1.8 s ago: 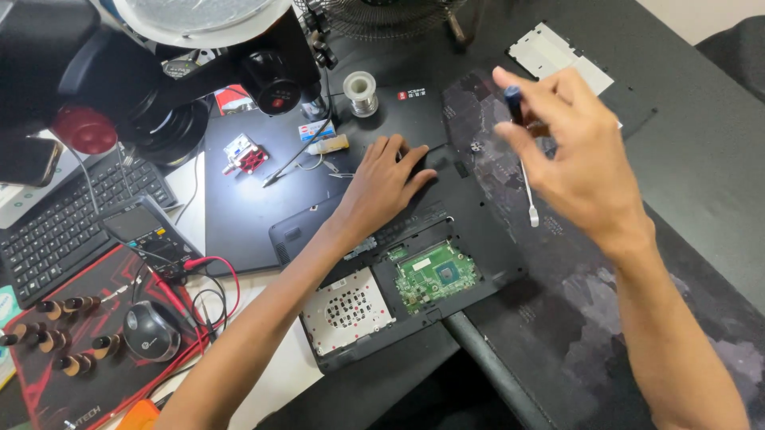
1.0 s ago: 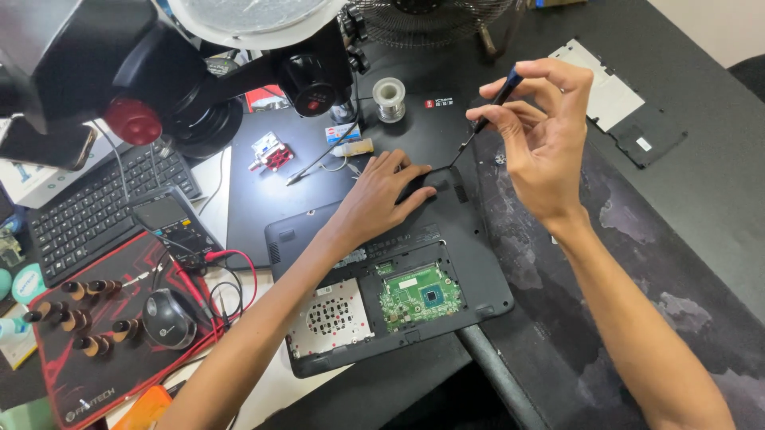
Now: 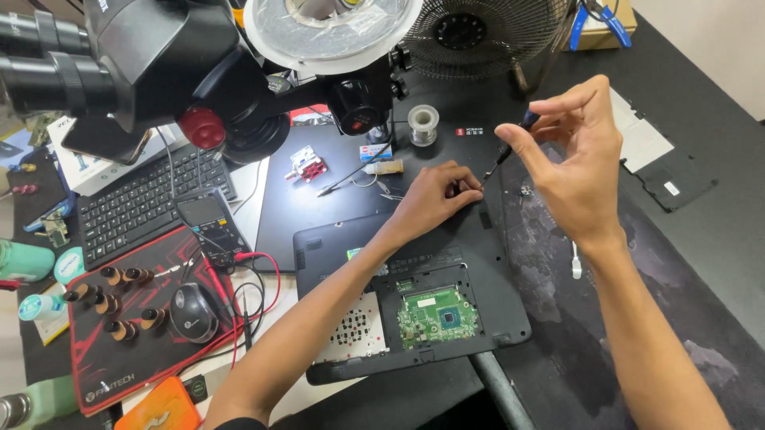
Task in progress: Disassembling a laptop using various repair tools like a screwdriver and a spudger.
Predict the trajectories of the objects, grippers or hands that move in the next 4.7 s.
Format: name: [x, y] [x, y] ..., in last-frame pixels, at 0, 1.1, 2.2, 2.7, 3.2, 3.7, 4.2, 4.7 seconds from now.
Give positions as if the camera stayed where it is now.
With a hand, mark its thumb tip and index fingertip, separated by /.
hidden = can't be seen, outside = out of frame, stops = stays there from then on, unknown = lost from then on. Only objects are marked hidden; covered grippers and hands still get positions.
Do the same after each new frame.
black precision screwdriver with blue cap: [507, 148] [589, 208] [505, 181] [517, 170] [517, 171] [510, 183] [516, 179] [508, 178]
black laptop with exposed circuit board: [412, 284] [430, 232] [398, 282] [399, 289] [409, 290] [410, 289] [413, 289] [406, 287]
left hand: [481, 197]/[478, 188] [512, 216]/[473, 190] [504, 225]/[472, 195] [493, 209]/[481, 194] [488, 206]/[484, 195] stops
right hand: [501, 130]/[540, 118] [596, 197]/[601, 186] [509, 190]/[537, 167] [535, 163]/[567, 144] [534, 169]/[564, 143] [516, 184]/[555, 168] [513, 188]/[551, 159] [519, 179]/[553, 160]

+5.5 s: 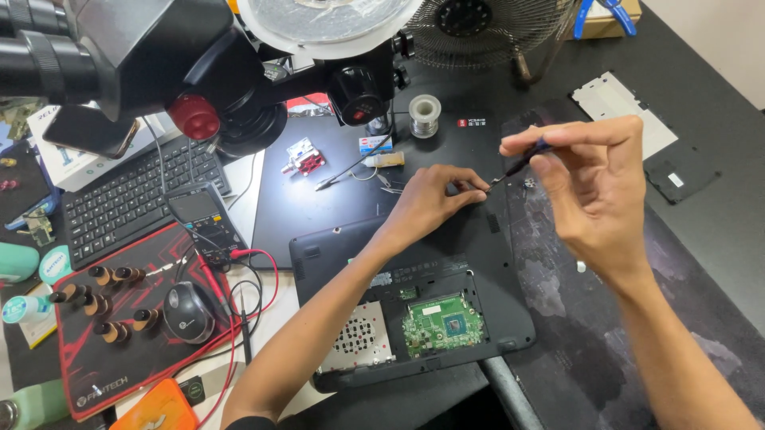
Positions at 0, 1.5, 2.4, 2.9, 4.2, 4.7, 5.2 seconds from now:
black precision screwdriver with blue cap: [516, 166] [527, 154] [538, 319] [544, 319] [539, 314] [530, 315] [496, 178]
black laptop with exposed circuit board: [412, 291] [413, 293] [409, 296] [404, 298] [401, 293] [396, 288] [398, 297]
left hand: [485, 198]/[484, 188] [485, 198]/[482, 187] [472, 186]/[468, 180] [513, 178]/[521, 174] [474, 176]/[489, 171] [379, 267]/[373, 239] [391, 299]/[372, 250]
right hand: [529, 164]/[561, 135] [541, 150]/[580, 111] [477, 321]/[481, 277] [473, 317]/[477, 280] [471, 316]/[473, 278] [471, 315]/[468, 277] [498, 186]/[493, 167]

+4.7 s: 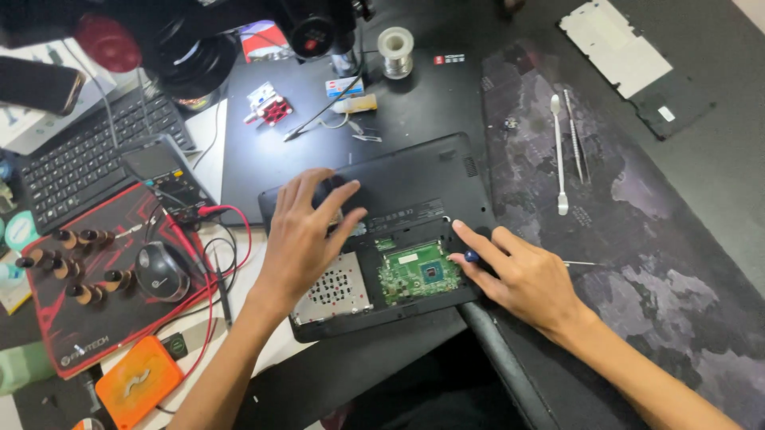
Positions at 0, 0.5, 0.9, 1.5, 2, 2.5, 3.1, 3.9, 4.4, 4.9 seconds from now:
black precision screwdriver with blue cap: [520, 260] [488, 97] [303, 145] [272, 164] [263, 161] [248, 169] [245, 181] [246, 171] [256, 169] [260, 165]
black laptop with exposed circuit board: [380, 236] [382, 246] [382, 246] [382, 246] [382, 246] [385, 249] [377, 264] stops
left hand: [361, 214]/[354, 183] [374, 248]/[353, 195] [372, 247]/[351, 201] [360, 240]/[339, 205] [320, 191]/[301, 179] [314, 194]/[311, 183] [314, 197]/[315, 187] [308, 187]/[314, 179] stops
right hand: [459, 262]/[456, 223] [491, 109]/[485, 82] [320, 148]/[332, 107] [289, 169]/[277, 133] [265, 169]/[259, 132] [258, 165]/[250, 135] [249, 166]/[246, 135] [244, 175]/[244, 143] [264, 160]/[266, 128] [264, 153]/[257, 129]

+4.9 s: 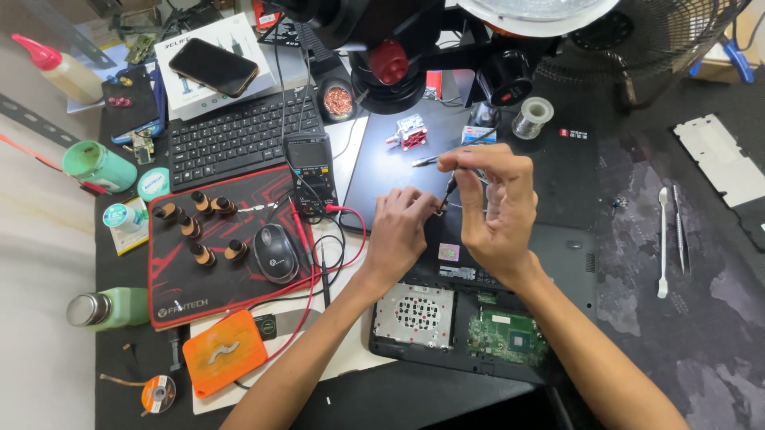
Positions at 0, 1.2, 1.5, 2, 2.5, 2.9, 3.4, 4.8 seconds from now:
black precision screwdriver with blue cap: [451, 185] [457, 185] [457, 179] [468, 178] [507, 197] [599, 354] [586, 341] [598, 337]
black laptop with exposed circuit board: [483, 293] [483, 297] [485, 298] [484, 298] [485, 298] [481, 291] [464, 284] [475, 282]
left hand: [425, 213]/[438, 205] [450, 224]/[437, 205] [449, 220]/[443, 206] [446, 215]/[441, 209] [446, 214]/[437, 211] [449, 209]/[440, 208] [540, 205]/[528, 201] [529, 225]/[532, 206]
right hand: [452, 176]/[468, 157] [443, 193]/[475, 166] [448, 189]/[474, 158] [466, 178]/[494, 146] [505, 205]/[515, 185] [508, 411]/[518, 329] [511, 383]/[517, 322] [514, 373]/[524, 317]

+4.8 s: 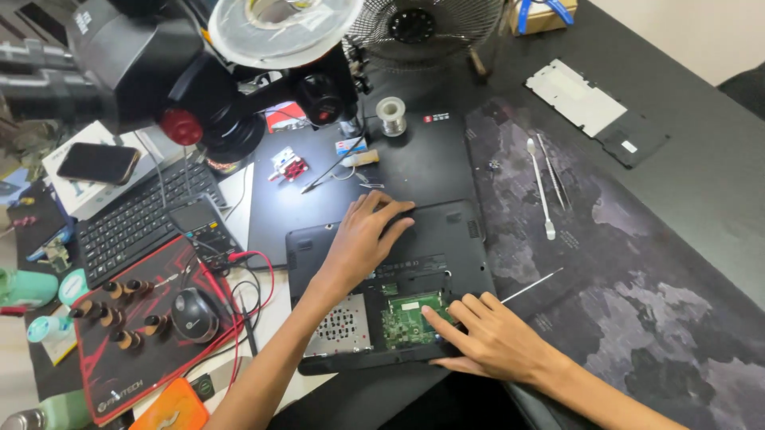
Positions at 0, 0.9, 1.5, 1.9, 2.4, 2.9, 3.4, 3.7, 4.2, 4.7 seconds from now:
black precision screwdriver with blue cap: [497, 305] [457, 165] [407, 189] [398, 192] [384, 188] [390, 197] [379, 195] [378, 194] [374, 197] [386, 189]
left hand: [407, 223]/[407, 204] [406, 234]/[386, 200] [405, 235]/[390, 208] [405, 236]/[390, 210] [404, 239]/[390, 210] [400, 230]/[390, 212] [402, 219]/[392, 211] stops
right hand: [438, 362]/[428, 308] [456, 170]/[476, 143] [414, 190]/[436, 163] [399, 191]/[424, 164] [397, 174]/[410, 149] [390, 197]/[411, 168] [383, 191]/[399, 164] [380, 187]/[396, 161] [383, 185]/[399, 164] [390, 181]/[413, 164]

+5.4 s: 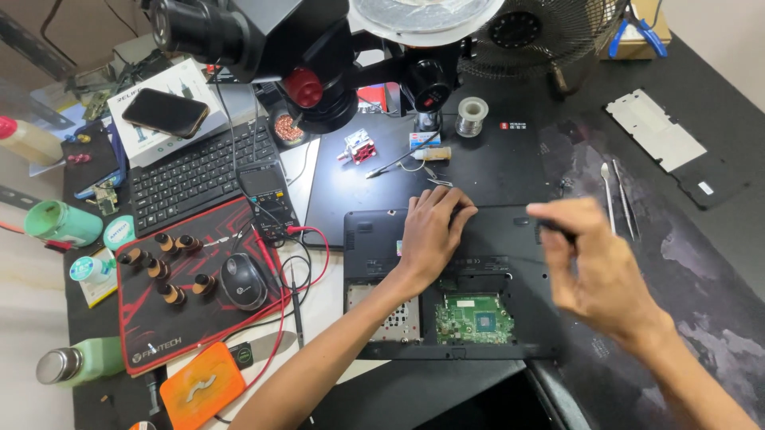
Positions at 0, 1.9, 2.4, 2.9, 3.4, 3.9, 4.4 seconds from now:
black precision screwdriver with blue cap: [552, 226] outside outside outside outside outside outside
black laptop with exposed circuit board: [449, 281] [659, 296] outside outside outside outside [700, 303]
right hand: [547, 234]/[559, 202] [693, 371]/outside outside outside outside outside outside

